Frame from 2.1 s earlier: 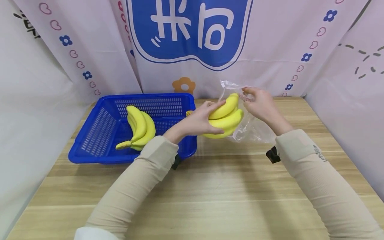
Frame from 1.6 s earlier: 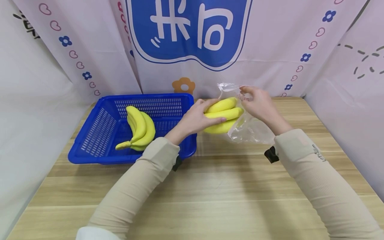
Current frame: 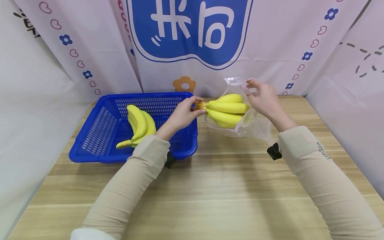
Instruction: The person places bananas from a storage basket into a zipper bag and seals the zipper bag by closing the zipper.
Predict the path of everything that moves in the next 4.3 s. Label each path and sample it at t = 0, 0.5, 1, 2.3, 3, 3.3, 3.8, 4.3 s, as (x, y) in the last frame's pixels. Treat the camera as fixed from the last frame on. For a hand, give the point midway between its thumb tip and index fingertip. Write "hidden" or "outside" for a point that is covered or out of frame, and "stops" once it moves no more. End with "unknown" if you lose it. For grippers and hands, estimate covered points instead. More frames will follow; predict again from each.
banana bunch with orange-brown stem: (227, 110) (229, 105) (232, 105) (232, 113) (239, 117) stops
clear plastic zipper bag: (244, 113) (239, 111) (237, 111) (236, 108) (236, 108) (234, 108) (240, 109) (241, 111)
left hand: (200, 106) (205, 98) (209, 97) (215, 112) (213, 109) (203, 106) (174, 104) (144, 113)

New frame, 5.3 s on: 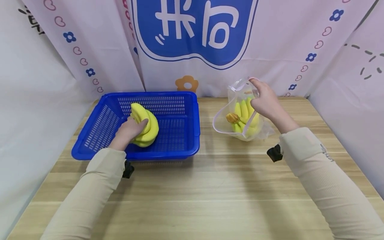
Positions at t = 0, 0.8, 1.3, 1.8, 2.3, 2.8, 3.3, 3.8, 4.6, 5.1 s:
banana bunch with yellow stem: (145, 126) (145, 124) (148, 122) (151, 121) (148, 121) (152, 121) (156, 119) (166, 113) (194, 119) (216, 130)
left hand: (134, 119) (143, 126) (150, 132) (153, 134) (147, 135) (147, 128) (152, 124) (160, 117) (185, 122) (200, 132)

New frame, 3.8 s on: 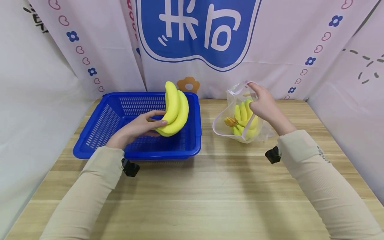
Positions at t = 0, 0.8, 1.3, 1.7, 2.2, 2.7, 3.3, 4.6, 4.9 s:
banana bunch with yellow stem: (174, 112) (204, 118) (223, 130) (229, 130) (228, 121) (230, 116) (234, 113) (239, 112) (242, 110)
left hand: (162, 117) (188, 122) (202, 133) (207, 131) (210, 122) (214, 115) (214, 114) (223, 110) (228, 114)

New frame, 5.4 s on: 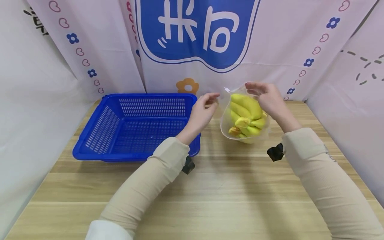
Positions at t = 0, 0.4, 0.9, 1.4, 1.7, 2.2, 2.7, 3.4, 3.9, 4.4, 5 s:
banana bunch with orange-brown stem: (246, 132) (240, 134) (235, 132) (231, 131) (231, 131) (227, 128) (229, 129) (231, 132) stops
banana bunch with yellow stem: (247, 113) (242, 118) (237, 118) (232, 115) (232, 115) (225, 109) (226, 103) (230, 106) (226, 113) stops
clear plastic zipper bag: (244, 115) (241, 120) (237, 118) (234, 117) (234, 116) (228, 113) (230, 111) stops
left hand: (214, 99) (220, 99) (213, 99) (205, 98) (205, 98) (199, 93) (195, 86) stops
right hand: (248, 93) (242, 95) (241, 98) (244, 116) (243, 116) (247, 105) (256, 94) (259, 89) (246, 89) (246, 94) (246, 93)

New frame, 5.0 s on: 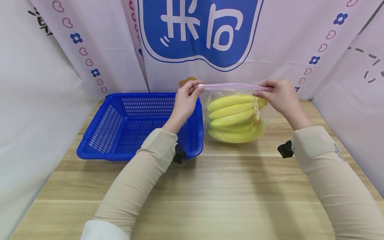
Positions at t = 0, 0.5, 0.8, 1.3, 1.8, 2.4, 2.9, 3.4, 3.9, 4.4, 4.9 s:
left hand: (198, 85) (197, 86) (199, 87) (199, 87) (201, 87) (205, 88) (205, 88) (203, 88) (206, 87) (206, 90) (203, 91)
right hand: (250, 92) (230, 84) (213, 84) (208, 86) (207, 87) (207, 89) (207, 91) (212, 90) (215, 90) (214, 91) (219, 93)

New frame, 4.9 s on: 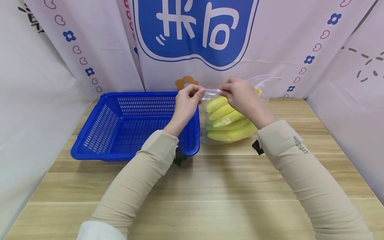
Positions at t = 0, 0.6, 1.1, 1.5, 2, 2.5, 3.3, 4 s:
right hand: (215, 92) (218, 92) (224, 91) (232, 89) (234, 89) (238, 89) (244, 88) (249, 87)

